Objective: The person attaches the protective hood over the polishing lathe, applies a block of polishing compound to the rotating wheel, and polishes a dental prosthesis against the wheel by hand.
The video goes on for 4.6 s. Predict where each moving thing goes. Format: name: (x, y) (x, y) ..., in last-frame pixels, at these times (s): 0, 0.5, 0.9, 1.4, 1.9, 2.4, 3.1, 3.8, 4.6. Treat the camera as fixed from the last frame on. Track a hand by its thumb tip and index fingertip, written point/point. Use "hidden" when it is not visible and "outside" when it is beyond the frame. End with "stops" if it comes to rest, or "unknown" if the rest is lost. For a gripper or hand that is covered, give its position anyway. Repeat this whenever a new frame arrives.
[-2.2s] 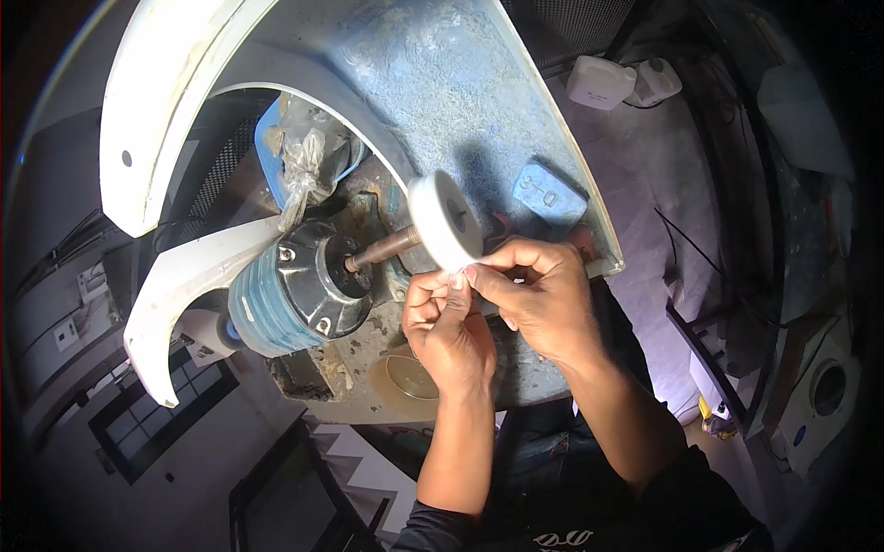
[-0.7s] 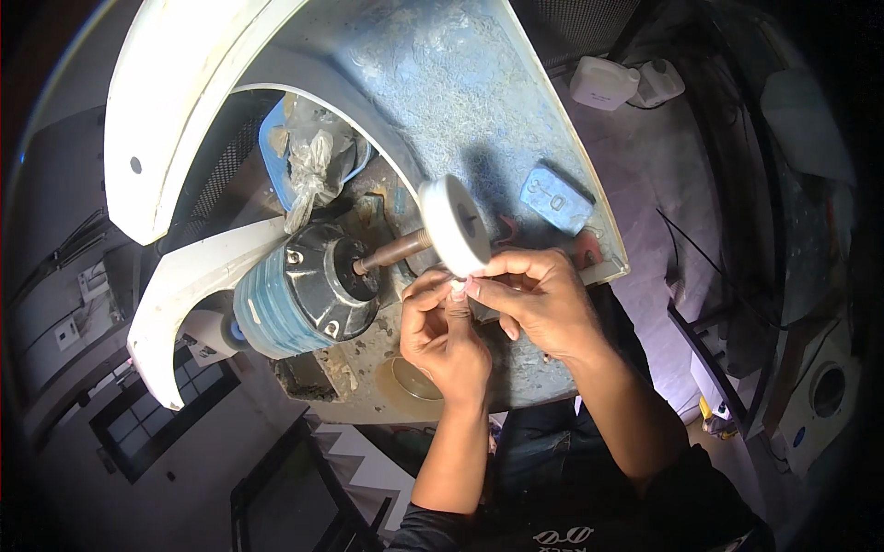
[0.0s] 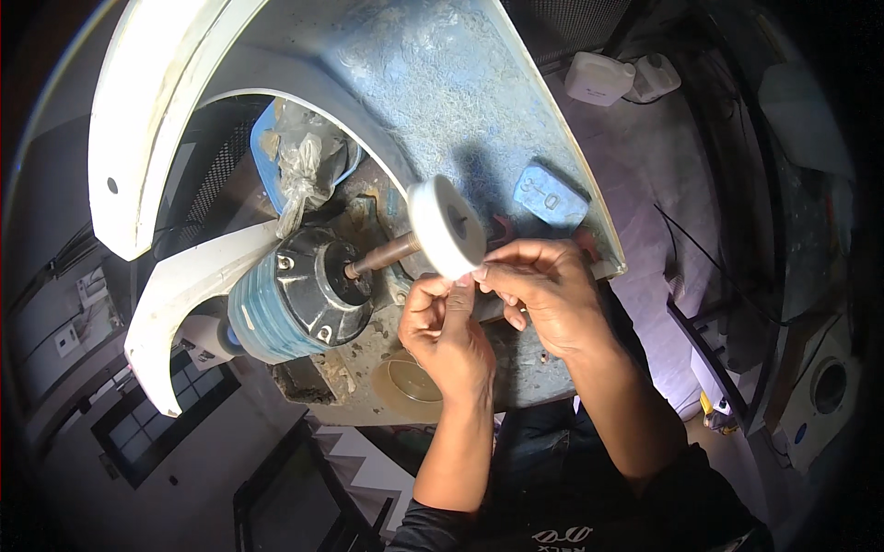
small pink partial denture with white teeth: (471, 275) (474, 272) (454, 288) (441, 344) (468, 335) (475, 333) (470, 326) (470, 305) (471, 273)
blue polishing compound block: (551, 196) (551, 196) (551, 196) (536, 190) (528, 247) (496, 274) (494, 270) (517, 182) (517, 182)
left hand: (462, 273)/(459, 274) (461, 276)/(461, 277) (452, 294)/(448, 293) (442, 341)/(430, 345) (467, 331)/(458, 325) (478, 330)/(468, 325) (473, 323)/(461, 318) (466, 309)/(457, 305) (462, 271)/(464, 274)
right hand: (483, 261)/(482, 263) (485, 267)/(482, 266) (480, 281)/(478, 274) (545, 207)/(552, 160) (521, 272)/(563, 229) (485, 290)/(515, 261) (476, 286)/(514, 262) (496, 285)/(491, 273) (483, 262)/(479, 263)

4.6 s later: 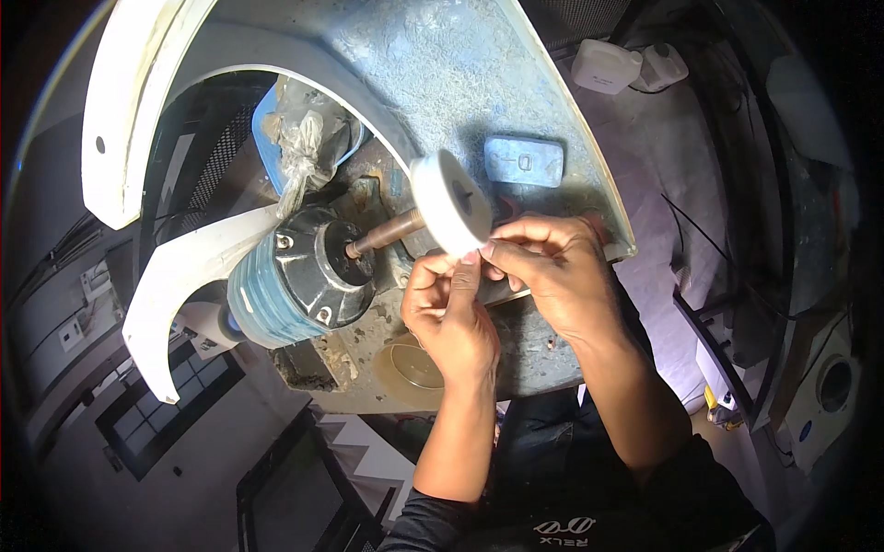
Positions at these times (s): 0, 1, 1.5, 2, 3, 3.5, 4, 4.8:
left hand: (468, 250)/(470, 254) (469, 256)/(469, 256) (465, 256)/(468, 258) (457, 255)/(459, 254) (451, 258)/(456, 255) (466, 246)/(470, 244) (462, 253)/(454, 258) (470, 254)/(469, 256)

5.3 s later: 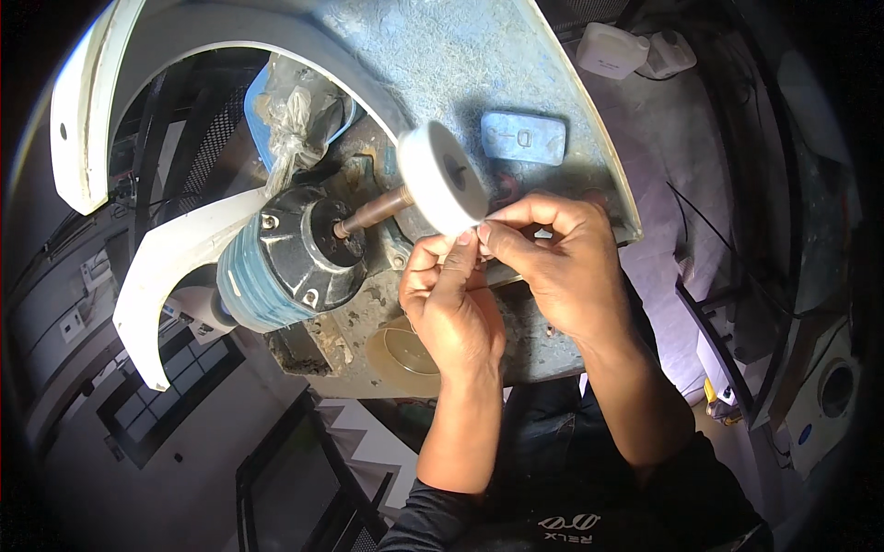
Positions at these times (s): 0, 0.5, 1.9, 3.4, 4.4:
small pink partial denture with white teeth: (474, 230) (474, 228) (440, 304) (480, 241) (485, 225)
right hand: (489, 227)/(486, 226) (488, 225)/(486, 228) (503, 288)/(501, 286) (499, 246)/(494, 236) (496, 232)/(496, 225)

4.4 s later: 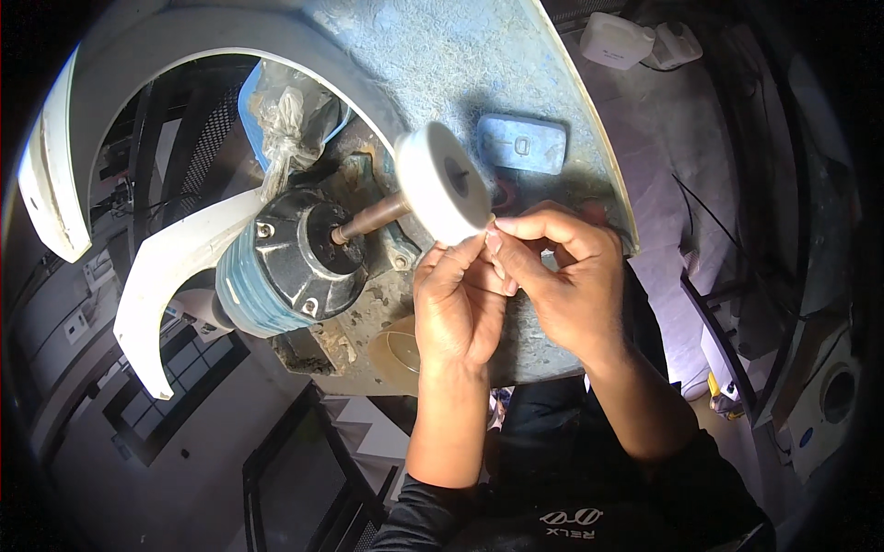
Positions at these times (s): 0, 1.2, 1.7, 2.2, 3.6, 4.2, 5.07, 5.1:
small pink partial denture with white teeth: (489, 228) (486, 255) (479, 260) (479, 239) (479, 237) (480, 233) stops
left hand: (470, 227)/(486, 217) (483, 276)/(476, 253) (468, 268)/(463, 248) (450, 246)/(456, 235) (449, 239)/(456, 224) (454, 240)/(462, 224) unknown
right hand: (501, 235)/(501, 227) (506, 279)/(503, 261) (506, 262)/(508, 233) (503, 247)/(505, 218) (503, 238)/(503, 209) (509, 235)/(506, 204) (511, 222)/(511, 201) (511, 222)/(511, 201)

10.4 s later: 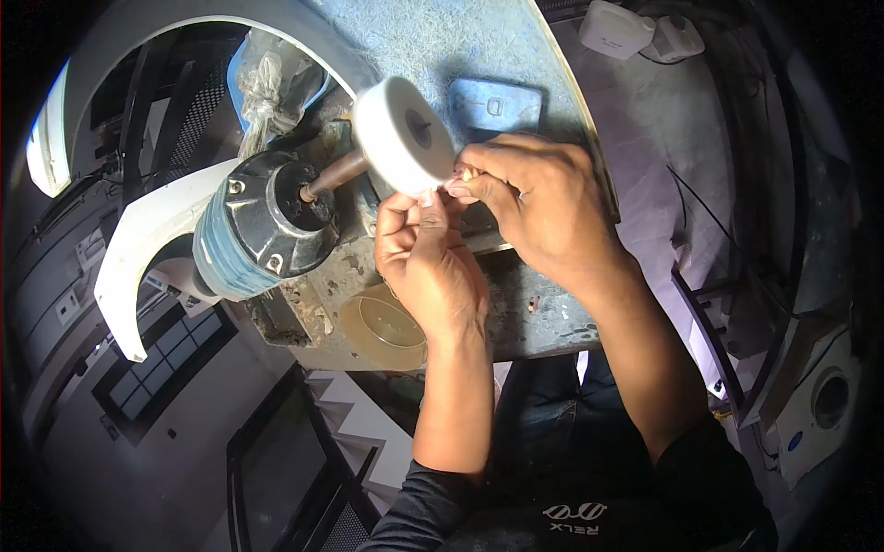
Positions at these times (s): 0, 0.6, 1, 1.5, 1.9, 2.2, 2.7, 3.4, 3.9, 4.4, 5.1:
small pink partial denture with white teeth: (447, 185) (449, 186) (453, 184) (444, 192) (446, 190) (453, 184) (451, 187) (445, 249) (445, 247) (444, 243) (449, 238)
left hand: (427, 189)/(428, 184) (429, 189)/(427, 184) (432, 189)/(429, 182) (418, 190)/(423, 179) (427, 192)/(423, 182) (437, 186)/(431, 182) (433, 192)/(431, 187) (428, 254)/(418, 243) (423, 244)/(419, 237) (431, 246)/(425, 235) (427, 241)/(429, 229)
right hand: (476, 173)/(476, 161) (477, 172)/(473, 151) (476, 177)/(479, 160) (464, 195)/(475, 185) (472, 189)/(477, 174) (479, 176)/(481, 159) (476, 179)/(477, 159) (471, 256)/(472, 218) (469, 266)/(477, 225) (470, 262)/(473, 213) (474, 250)/(472, 224)

